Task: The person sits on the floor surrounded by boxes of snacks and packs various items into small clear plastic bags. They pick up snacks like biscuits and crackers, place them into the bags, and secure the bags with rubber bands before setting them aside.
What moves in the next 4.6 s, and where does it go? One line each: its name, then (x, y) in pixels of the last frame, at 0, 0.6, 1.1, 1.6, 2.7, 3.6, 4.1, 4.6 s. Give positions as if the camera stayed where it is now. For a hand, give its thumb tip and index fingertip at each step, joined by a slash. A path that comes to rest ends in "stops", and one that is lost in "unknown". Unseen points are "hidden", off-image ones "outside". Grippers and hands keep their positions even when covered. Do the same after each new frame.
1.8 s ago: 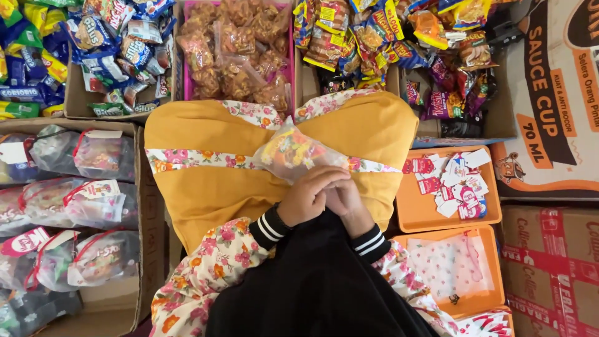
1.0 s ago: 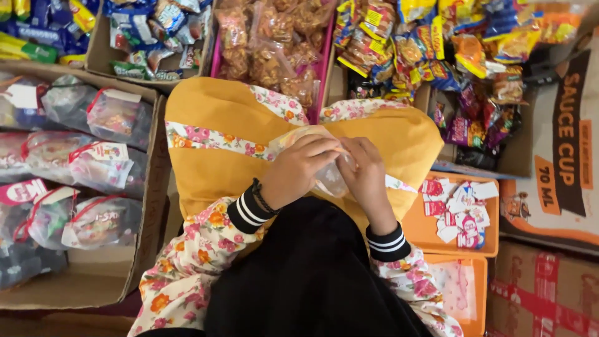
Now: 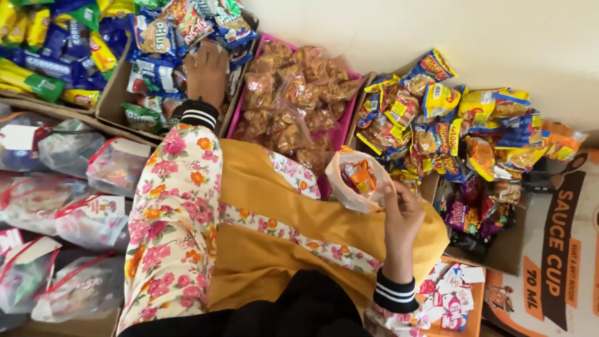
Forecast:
clear plastic bag with orange drawstring: (358, 181) (340, 189) (328, 213) (310, 216) (272, 159) (306, 235) outside outside
yellow wafer packet with green ends: (81, 97) (81, 97) (81, 97) (81, 97) (79, 93) (272, 237) (346, 328) (371, 334)
left hand: (218, 60)/(221, 52) (262, 149)/(270, 137) (317, 211)/(329, 207) (308, 219)/(320, 207) (99, 70)/(93, 64) (232, 271)/(239, 254) (346, 319)/(360, 308) (365, 328)/(371, 316)
right hand: (390, 186)/(381, 184) (371, 189)/(368, 185) (350, 207)/(346, 203) (333, 203)/(330, 199) (298, 152)/(296, 148) (342, 229)/(342, 228) (372, 307)/(371, 305) outside

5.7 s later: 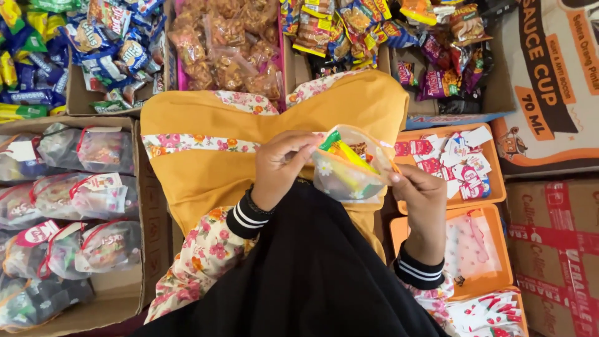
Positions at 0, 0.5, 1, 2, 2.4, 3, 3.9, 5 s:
clear plastic bag with orange drawstring: (348, 167) (357, 169) (335, 166) (338, 174) (342, 176) (333, 172) (319, 172) (311, 175)
small red and white paper tag: hidden hidden hidden hidden (414, 176) (399, 185) (439, 162) (374, 190)
left hand: (314, 145)/(319, 136) (271, 124)/(266, 120) (240, 123)/(229, 125) (385, 186)/(388, 191) (389, 188)/(391, 192) (382, 187)/(384, 189) (374, 173)/(381, 170) (370, 183)/(378, 190)
right hand: (392, 174)/(390, 167) (445, 175)/(444, 166) (403, 173)/(400, 166) (423, 182)/(431, 178) (408, 178)/(411, 180) (405, 178)/(409, 181) (432, 164)/(434, 153) (382, 177)/(375, 178)

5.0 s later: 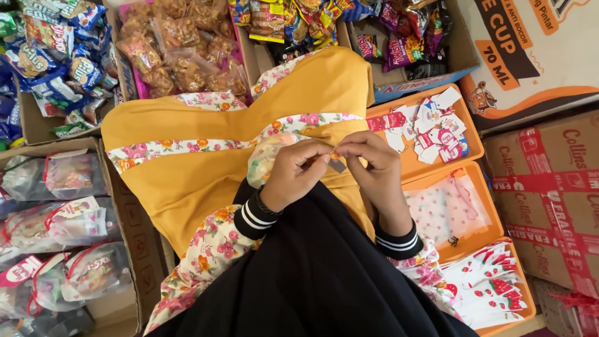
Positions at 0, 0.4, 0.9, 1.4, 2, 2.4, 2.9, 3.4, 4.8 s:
clear plastic bag with orange drawstring: (271, 159) (266, 160) (261, 162) (264, 162) (307, 154) (346, 158) (366, 177) (363, 180) (358, 173)
small red and white paper tag: (337, 163) (341, 155) (347, 145) (342, 135) (334, 120) hidden hidden hidden hidden
left hand: (331, 157)/(340, 162) (325, 154)/(333, 157) (323, 145)/(327, 144) (328, 151)/(333, 148) (215, 125)/(232, 115) (250, 111)/(268, 105) (341, 148)/(361, 119) (350, 163)/(360, 117) (356, 171)/(358, 171)
right hand: (343, 149)/(335, 151) (333, 156)/(333, 154) (352, 141)/(350, 134) (335, 152)/(340, 133) (428, 130)/(429, 127) (452, 152)/(456, 159) (406, 174)/(394, 155) (381, 161)/(373, 149) (365, 164)/(357, 162)

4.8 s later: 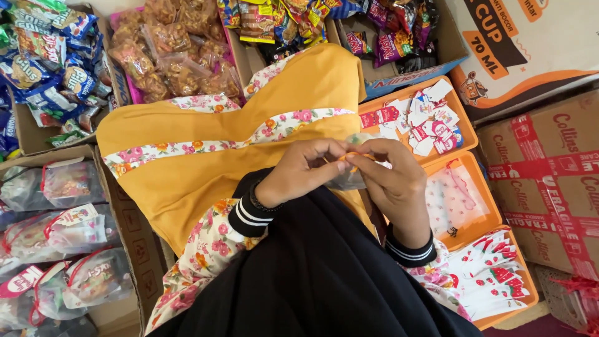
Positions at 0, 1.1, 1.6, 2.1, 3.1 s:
clear plastic bag with orange drawstring: (351, 166) (320, 146) (292, 146) outside outside
left hand: (349, 164)/(351, 164) (298, 132)/(290, 117) (281, 140)/(263, 115) outside (66, 325)/outside
right hand: (357, 156)/(349, 154) (401, 120)/(392, 112) (332, 125)/(331, 111) (314, 120)/(324, 106) (308, 122)/(316, 107)

